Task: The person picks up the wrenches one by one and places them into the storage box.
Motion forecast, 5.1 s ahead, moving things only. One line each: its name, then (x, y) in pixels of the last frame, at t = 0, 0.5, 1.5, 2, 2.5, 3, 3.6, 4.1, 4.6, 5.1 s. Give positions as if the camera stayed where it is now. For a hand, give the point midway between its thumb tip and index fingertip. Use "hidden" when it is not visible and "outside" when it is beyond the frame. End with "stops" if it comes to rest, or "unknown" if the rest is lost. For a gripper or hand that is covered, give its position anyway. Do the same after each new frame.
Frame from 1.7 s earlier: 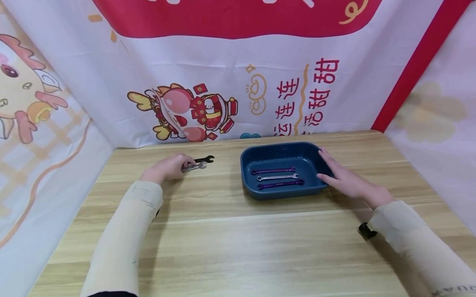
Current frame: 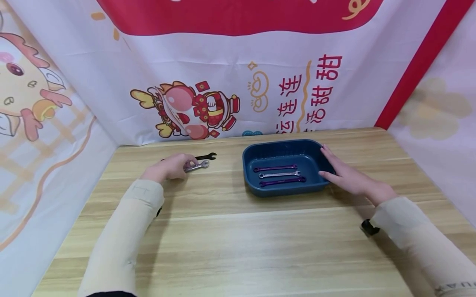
silver wrench: (189, 168) (190, 167) (202, 166) (211, 161) (217, 158) (221, 154) (229, 151) (236, 149) (245, 148) (255, 148)
left hand: (188, 170) (189, 169) (201, 168) (211, 163) (216, 162) (219, 158) (228, 154) (234, 152) (243, 151) (252, 150)

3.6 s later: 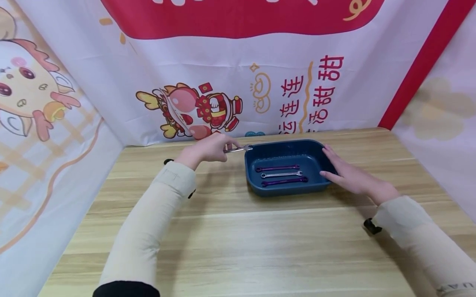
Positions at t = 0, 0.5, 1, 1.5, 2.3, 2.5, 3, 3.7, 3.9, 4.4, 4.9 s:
silver wrench: (231, 151) (238, 149) (247, 149) (257, 148) (271, 148) (274, 148) (280, 151) (284, 154) (284, 156) (283, 160) (282, 161)
left hand: (230, 154) (237, 152) (245, 151) (254, 150) (266, 150) (269, 150) (276, 152) (280, 156) (280, 158) (280, 161) (280, 162)

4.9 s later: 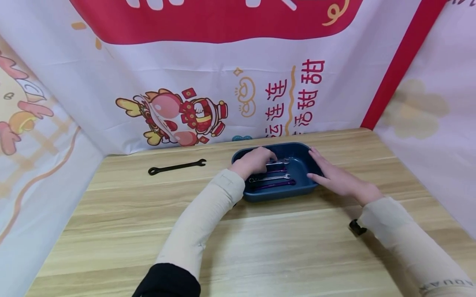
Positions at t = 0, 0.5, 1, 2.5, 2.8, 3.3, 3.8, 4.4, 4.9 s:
left hand: (267, 165) (267, 166) (266, 166) (265, 165) (264, 164) (264, 157) (259, 152) (243, 151) (218, 158)

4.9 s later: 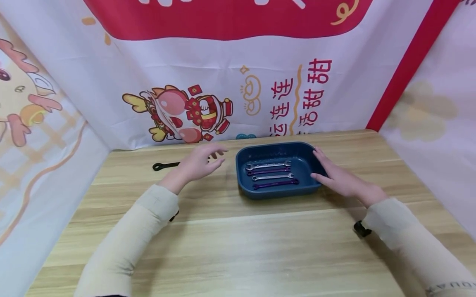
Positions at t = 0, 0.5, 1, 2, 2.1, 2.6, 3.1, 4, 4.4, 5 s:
left hand: (223, 155) (201, 161) (188, 162) (186, 161) (186, 162) (186, 161) (187, 163) (186, 166) stops

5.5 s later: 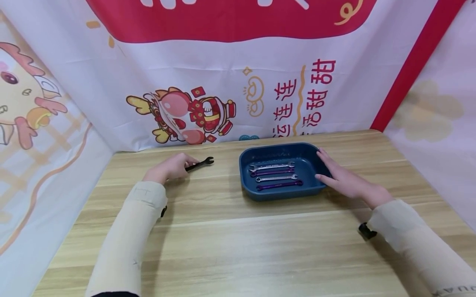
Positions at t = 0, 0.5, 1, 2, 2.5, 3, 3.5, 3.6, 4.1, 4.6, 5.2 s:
black wrench: (188, 168) (189, 167) (192, 166) (195, 162) (201, 160) (206, 159) (220, 157) (223, 157) (242, 155) (259, 156) (274, 159)
left hand: (189, 168) (189, 168) (194, 166) (196, 164) (202, 162) (207, 161) (221, 159) (224, 159) (243, 158) (257, 159) (270, 161)

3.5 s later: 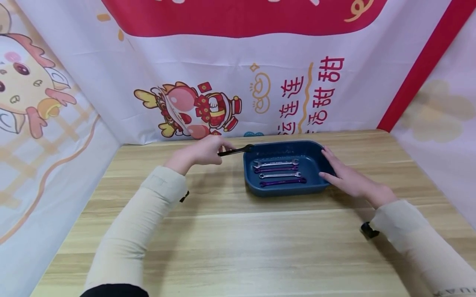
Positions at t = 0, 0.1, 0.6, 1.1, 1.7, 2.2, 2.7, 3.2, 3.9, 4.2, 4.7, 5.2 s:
black wrench: (225, 153) (228, 153) (246, 152) (264, 153) (279, 157) (286, 162) (290, 168) (292, 173) (291, 181) (289, 183) stops
left hand: (225, 155) (229, 155) (247, 155) (262, 156) (275, 159) (283, 165) (288, 170) (290, 175) (289, 182) stops

